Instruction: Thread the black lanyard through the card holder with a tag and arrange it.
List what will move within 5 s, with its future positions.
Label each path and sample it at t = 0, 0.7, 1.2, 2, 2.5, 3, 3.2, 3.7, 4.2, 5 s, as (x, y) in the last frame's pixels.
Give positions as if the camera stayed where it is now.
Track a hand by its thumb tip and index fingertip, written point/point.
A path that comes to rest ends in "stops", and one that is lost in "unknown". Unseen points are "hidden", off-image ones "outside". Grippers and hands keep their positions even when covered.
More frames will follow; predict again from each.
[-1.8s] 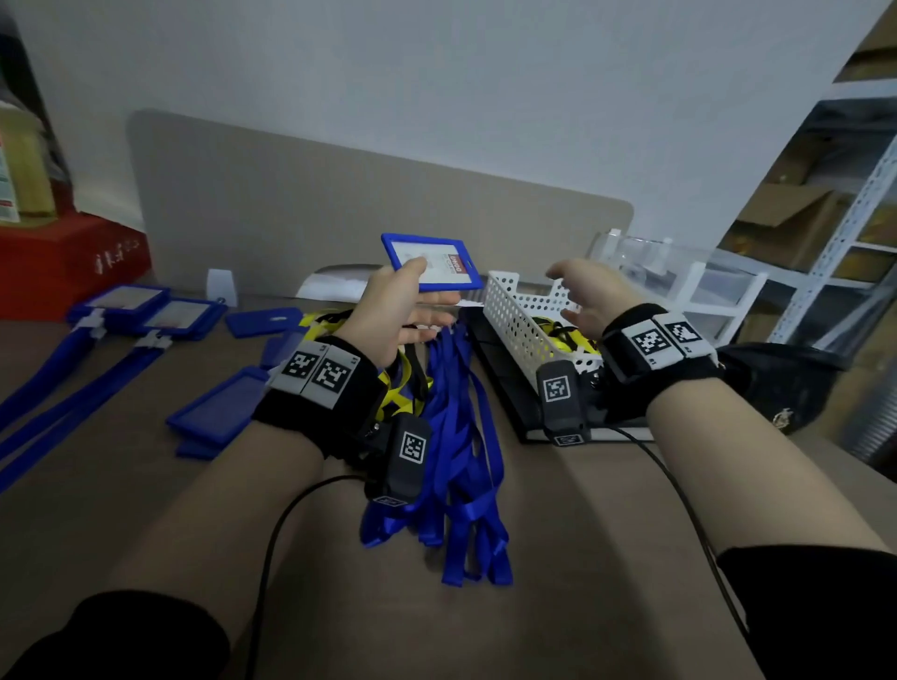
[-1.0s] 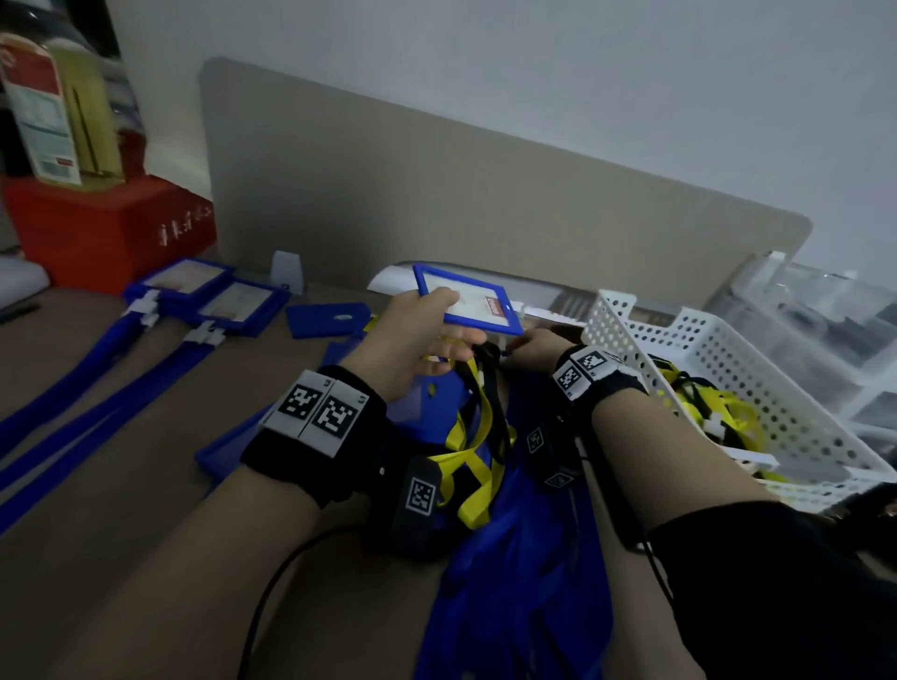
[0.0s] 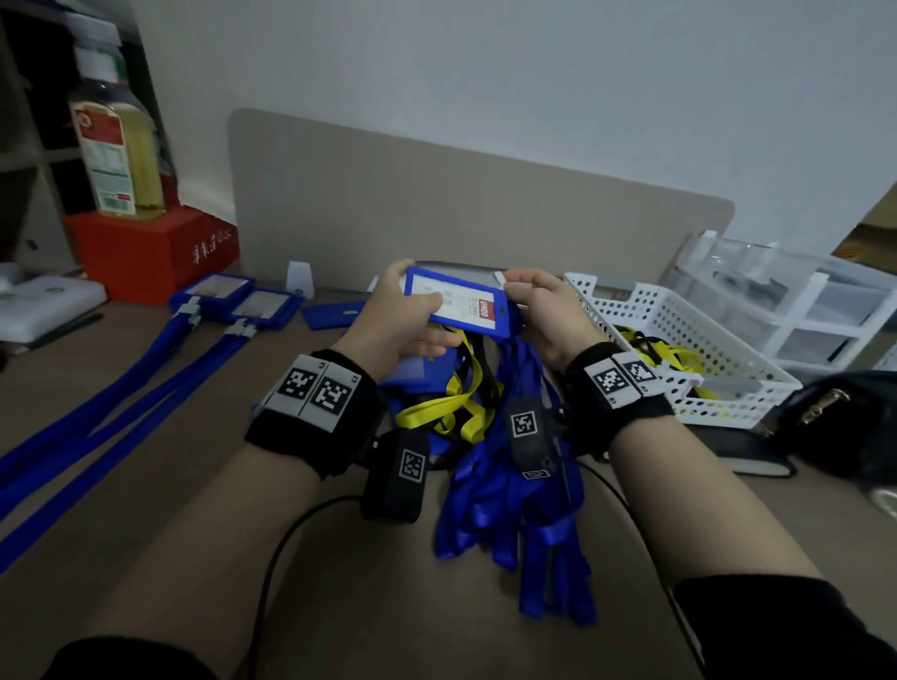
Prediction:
blue card holder with white tag: (457, 301) (419, 283) (425, 278) (414, 273) (415, 272) (424, 274) (428, 279) (422, 279) (415, 277) (422, 270)
blue lanyard with white clip: (524, 372) (469, 354) (470, 359) (450, 355) (448, 362) (451, 368) (447, 369) (441, 370) (441, 368) (464, 369)
left hand: (437, 295)/(422, 266) (437, 289)/(443, 293) (437, 290)/(452, 292) (435, 299)/(434, 306) (429, 304)/(434, 304) (441, 307)/(442, 306) (439, 311)/(442, 309) (435, 314)/(430, 315) (435, 313)/(420, 323) (439, 294)/(416, 309)
right hand: (505, 288)/(501, 282) (448, 296)/(442, 290) (451, 300)/(446, 292) (442, 289)/(441, 287) (442, 301)/(440, 302) (440, 316)/(447, 311) (445, 318)/(453, 314) (444, 300)/(461, 318) (444, 297)/(460, 325) (453, 298)/(457, 304)

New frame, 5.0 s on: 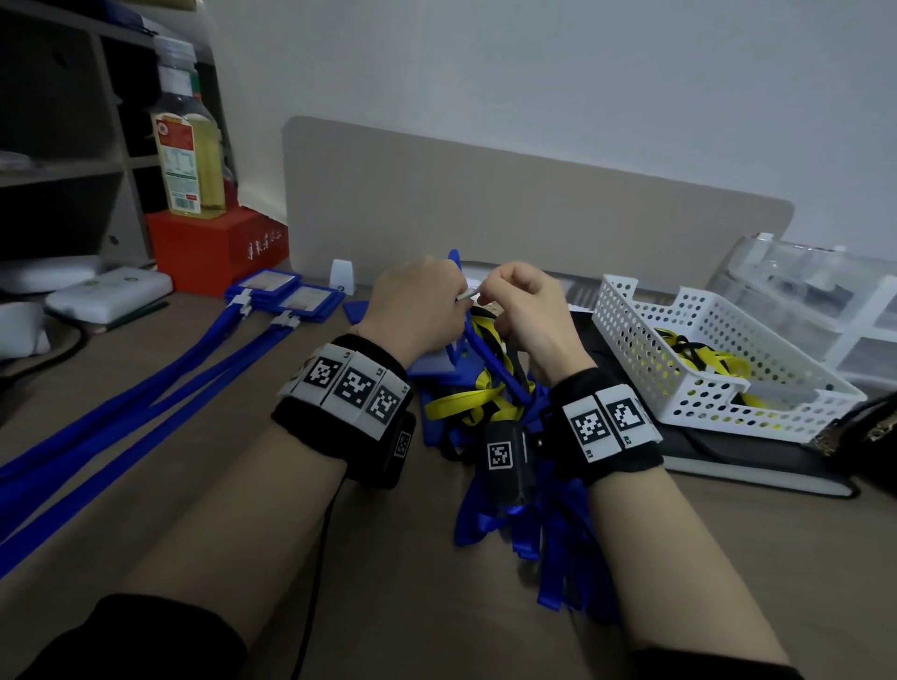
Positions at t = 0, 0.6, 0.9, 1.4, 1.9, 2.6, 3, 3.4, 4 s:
left hand: (471, 287)/(449, 302) (482, 290)/(468, 309) (430, 236)/(442, 246) (422, 228)/(440, 231) (414, 226)/(432, 227) (415, 230)/(428, 233) (405, 230)/(423, 226) (413, 237)/(425, 233) (413, 231)/(425, 223)
right hand: (484, 290)/(488, 295) (503, 283)/(500, 289) (500, 281)/(501, 295) (503, 271)/(505, 279) (500, 272)/(499, 270) (503, 270)/(504, 267) (499, 270)/(501, 270) (501, 269)/(501, 268) (499, 272)/(490, 279)

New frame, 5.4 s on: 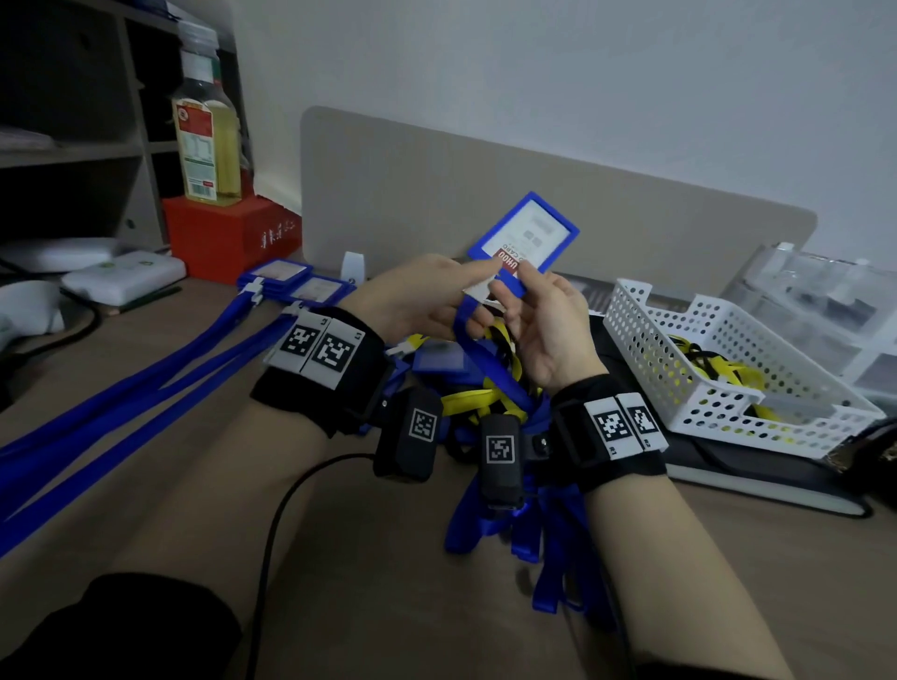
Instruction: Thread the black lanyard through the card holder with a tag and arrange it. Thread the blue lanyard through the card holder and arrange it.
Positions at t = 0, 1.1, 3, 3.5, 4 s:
blue card holder with white tag: (524, 241) (510, 216) hidden (315, 289) (315, 289)
blue lanyard with white clip: (485, 358) (370, 191) (163, 417) (170, 407) (164, 400)
left hand: (502, 259)/(500, 301) (364, 156)/(369, 212) outside outside (329, 348)/(304, 361)
right hand: (522, 263)/(529, 275) (503, 241)/(505, 243) unknown

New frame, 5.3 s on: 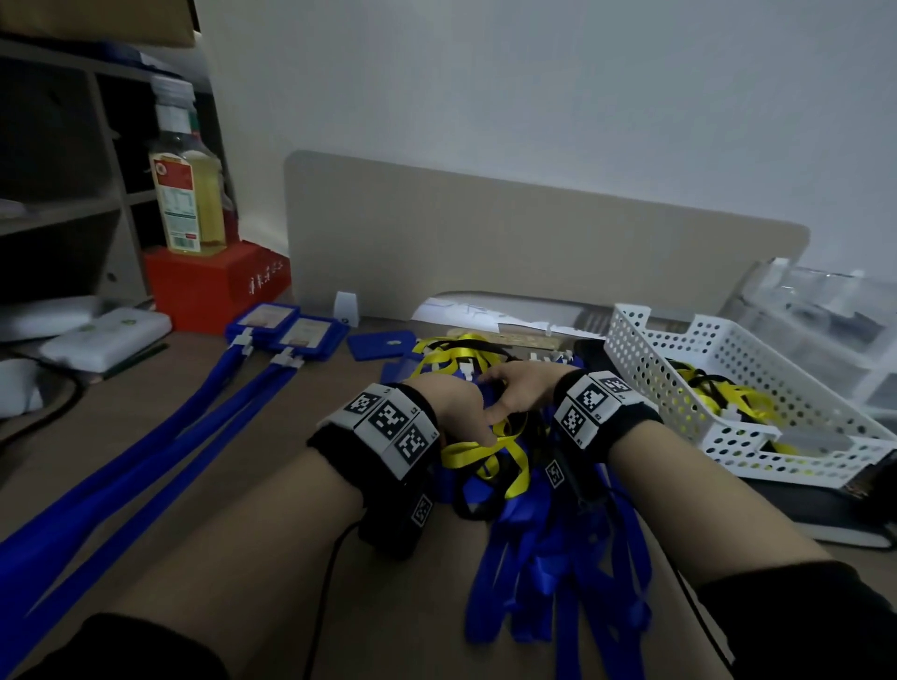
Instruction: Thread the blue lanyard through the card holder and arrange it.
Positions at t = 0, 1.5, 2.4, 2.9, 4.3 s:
blue card holder with oval slot: (488, 394) (492, 347) (434, 347) (443, 347) (486, 387)
black lanyard with white clip: hidden (517, 385) (494, 406) (504, 408) (572, 332)
left hand: (494, 435)/(466, 432) (492, 347)/(453, 374) (419, 314)/(400, 306) (437, 319)/(428, 297) (483, 318)/(473, 366)
right hand: (478, 422)/(479, 385) (518, 317)/(510, 310) (480, 347)/(493, 375) (494, 354)/(481, 370) (587, 310)/(569, 311)

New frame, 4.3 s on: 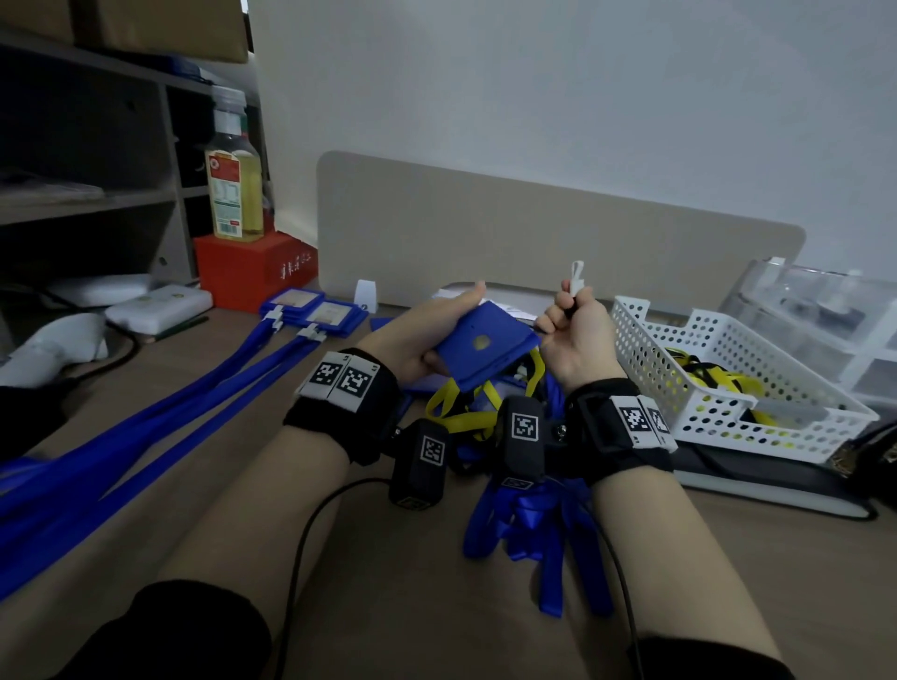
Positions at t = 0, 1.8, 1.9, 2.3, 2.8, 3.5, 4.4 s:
blue card holder with oval slot: (485, 344) (467, 267) (470, 275) (496, 297) (517, 305) (512, 292) (512, 297)
black lanyard with white clip: (568, 310) (498, 318) (504, 312) (617, 310) (674, 343) (713, 371) (713, 371)
blue lanyard with white clip: hidden hidden hidden hidden hidden (615, 470) (634, 480)
left hand: (484, 285)/(473, 323) (448, 259)/(456, 280) (450, 266)/(456, 285) (468, 295)/(466, 308) (478, 302)/(491, 312) (497, 296)/(506, 299) (489, 302)/(498, 303)
right hand: (581, 288)/(563, 285) (493, 308)/(491, 324) (504, 303)/(512, 321) (628, 302)/(627, 298) (660, 314)/(676, 315) (569, 329)/(571, 331) (572, 344)/(579, 348)

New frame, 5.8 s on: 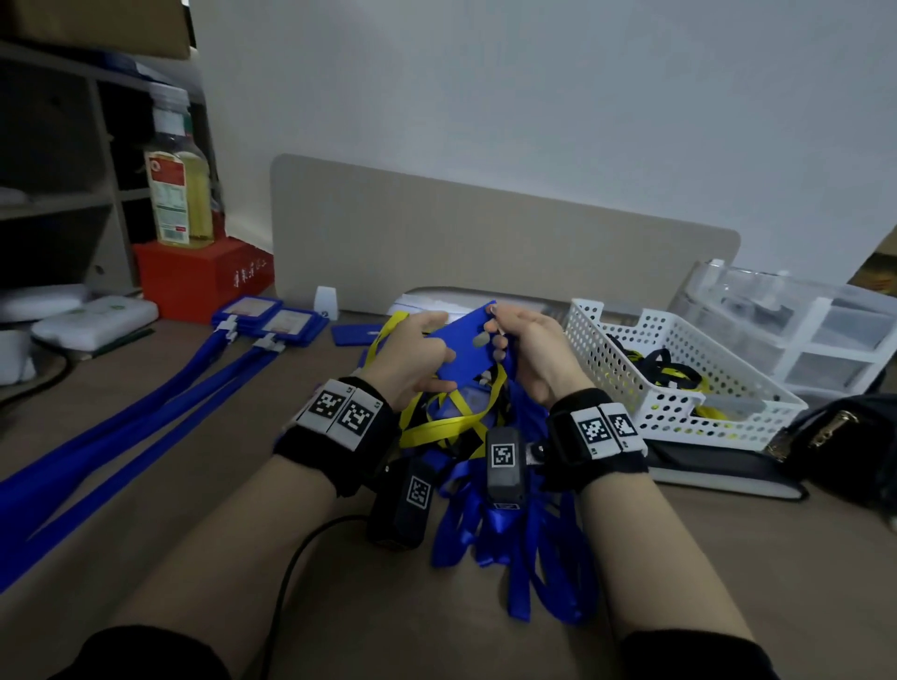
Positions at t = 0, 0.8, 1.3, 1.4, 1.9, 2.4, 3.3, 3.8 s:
blue card holder with oval slot: (464, 345) (460, 327) (470, 344) (468, 345) (461, 335) (451, 334) stops
blue lanyard with white clip: (533, 428) (533, 412) (535, 421) (535, 423) (531, 420) (524, 409) (519, 404) (515, 397)
left hand: (451, 350)/(449, 314) (439, 314)/(437, 320) (452, 333)/(445, 335) (450, 333)/(445, 334) (441, 327)/(440, 326) (436, 327)/(429, 326) stops
right hand: (497, 311)/(488, 313) (544, 289)/(514, 305) (542, 283)/(495, 303) (537, 284)/(495, 303) (521, 314)/(521, 320) (507, 314)/(506, 317) (512, 319)/(516, 317) (503, 322)/(505, 319)

